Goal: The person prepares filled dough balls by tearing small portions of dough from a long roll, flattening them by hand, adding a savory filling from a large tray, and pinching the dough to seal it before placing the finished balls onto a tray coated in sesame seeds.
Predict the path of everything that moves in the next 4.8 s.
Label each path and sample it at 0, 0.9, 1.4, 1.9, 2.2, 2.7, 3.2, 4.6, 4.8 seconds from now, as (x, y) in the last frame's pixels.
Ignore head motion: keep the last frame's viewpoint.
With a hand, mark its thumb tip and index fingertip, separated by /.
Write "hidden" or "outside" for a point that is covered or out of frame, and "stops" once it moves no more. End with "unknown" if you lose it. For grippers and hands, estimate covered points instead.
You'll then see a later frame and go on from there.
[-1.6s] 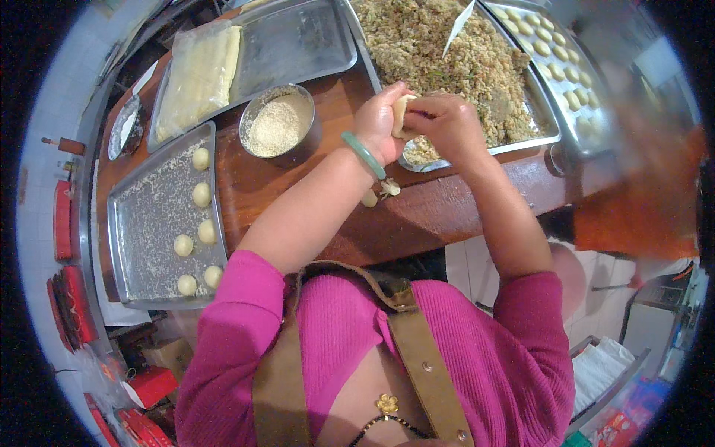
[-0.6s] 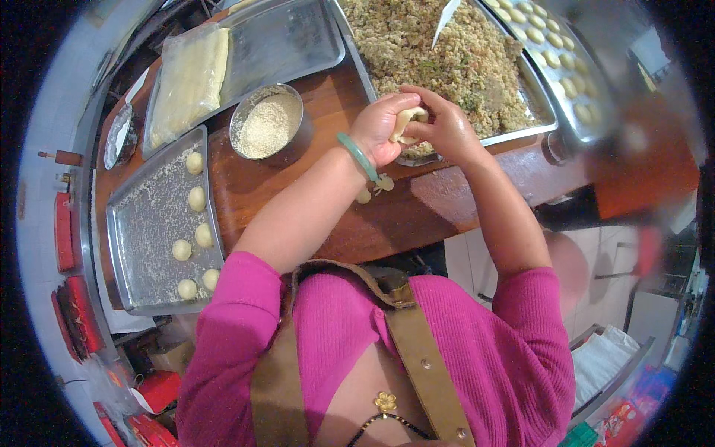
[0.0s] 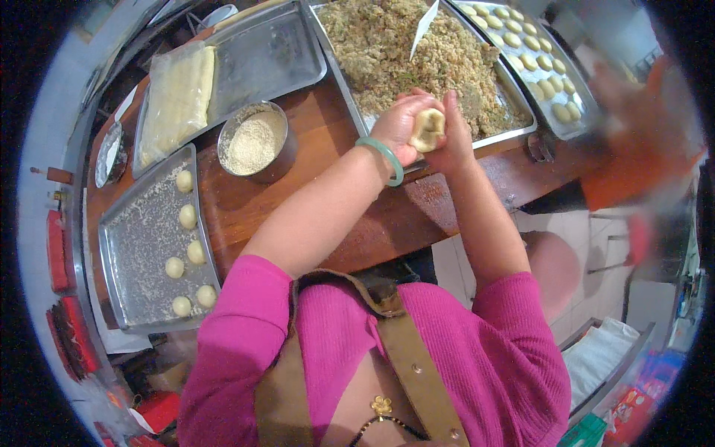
filled dough ball: (428, 130) (372, 143) (360, 158) (347, 178) (345, 178) (353, 187) (345, 194) (337, 201) (341, 196)
left hand: (421, 92)/(431, 99) (340, 124)/(382, 139) (320, 140)/(364, 142) (315, 162)/(364, 157) (314, 175)/(360, 159) (333, 194)/(360, 163) (359, 223)/(344, 165) (347, 233)/(351, 170) (368, 235)/(348, 167)
right hand: (449, 93)/(417, 89) (348, 172)/(358, 115) (348, 154)/(350, 125) (321, 170)/(321, 148) (332, 170)/(325, 147) (348, 206)/(322, 170) (352, 199)/(330, 180) (383, 160)/(315, 176) (395, 176)/(324, 179)

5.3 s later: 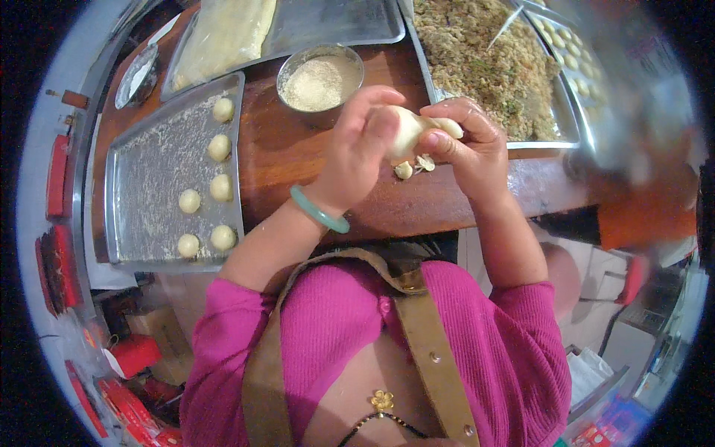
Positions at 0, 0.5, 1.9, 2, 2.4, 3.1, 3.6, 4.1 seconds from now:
filled dough ball: (400, 132) (370, 130) (328, 141) (327, 141) (352, 161) (368, 158) (370, 167) (369, 171)
left hand: (394, 114)/(404, 100) (369, 116)/(382, 103) (296, 130)/(326, 120) (296, 128)/(328, 121) (319, 130)/(365, 126) (366, 166)/(372, 130) (383, 188)/(377, 139) (378, 186)/(372, 128)
right hand: (419, 137)/(424, 112) (392, 131)/(397, 116) (350, 131)/(352, 116) (351, 137)/(354, 113) (338, 169)/(334, 127) (380, 179)/(344, 126) (394, 176)/(344, 141) (416, 155)/(347, 147)

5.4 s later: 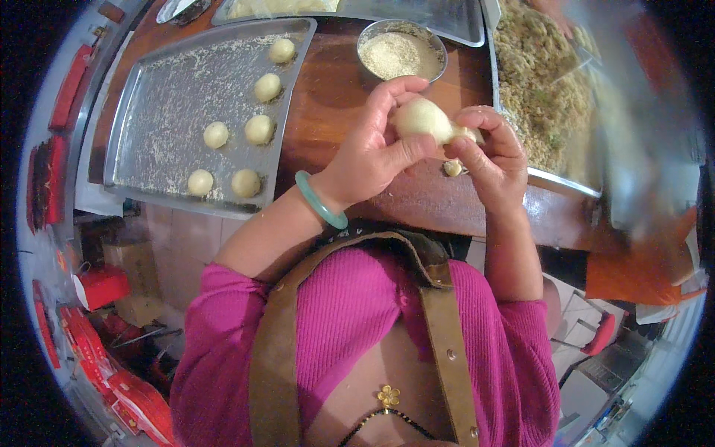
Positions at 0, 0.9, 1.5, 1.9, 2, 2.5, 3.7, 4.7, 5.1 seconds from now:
filled dough ball: (421, 122) (408, 113) (383, 133) (377, 125) (376, 131) (322, 132) (231, 93) stops
clear plastic sheet: (279, 7) (279, 7) (279, 7) (279, 7) (279, 7) (279, 7) (279, 7) outside outside
small dough scrap: (467, 136) (455, 127) (421, 137) (409, 125) (395, 129) (469, 165) (420, 121) (415, 114) (415, 114)
left hand: (418, 107)/(430, 100) (380, 84)/(417, 104) (371, 104)/(390, 115) (355, 99)/(379, 108) (364, 100)/(385, 120) (296, 97)/(334, 119) (241, 30)/(238, 23) outside/(261, 2) (258, 3)/(246, 10)
right hand: (450, 143)/(457, 131) (427, 129)/(437, 115) (404, 139)/(406, 126) (399, 131)/(398, 115) (393, 137)/(386, 120) (474, 166)/(478, 155) (425, 135)/(430, 119) (351, 1)/(361, 7) (322, 14)/(330, 15)

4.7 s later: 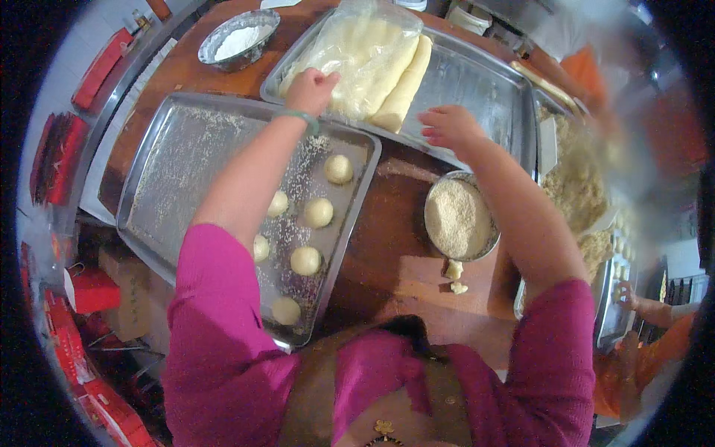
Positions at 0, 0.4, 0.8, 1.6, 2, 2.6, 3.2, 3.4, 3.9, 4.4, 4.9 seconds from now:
long dough roll: (406, 84) (409, 80) (478, 40) (583, 179) (617, 294) (485, 349) (546, 379) (572, 376) (546, 376) (498, 354) (486, 356)
clear plastic sheet: (355, 60) (354, 59) (372, 57) (438, 62) (440, 86) stops
left hand: (330, 82)/(317, 80) (313, 80)/(297, 82) (359, 64)/(357, 59) (485, 96)/(486, 77) (568, 313)/(630, 244) (387, 320)/(402, 299) (527, 384)/(556, 350) (558, 377)/(562, 367) (523, 376)/(524, 361) (497, 340)/(505, 324) (476, 342)/(483, 329)
right hand: (418, 118)/(423, 123) (377, 110)/(384, 111) (508, 19)/(505, 22) unknown

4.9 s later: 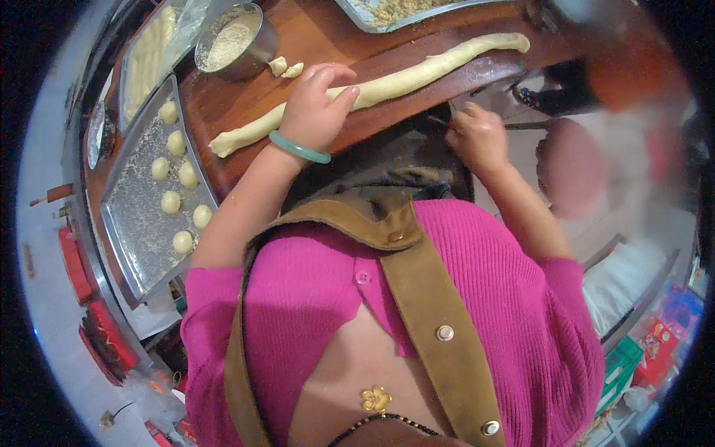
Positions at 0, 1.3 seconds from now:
long dough roll: (373, 92) (469, 52)
left hand: (353, 91)/(348, 76) (470, 69)/(471, 36)
right hand: (455, 130)/(461, 127) (521, 49)/(512, 30)

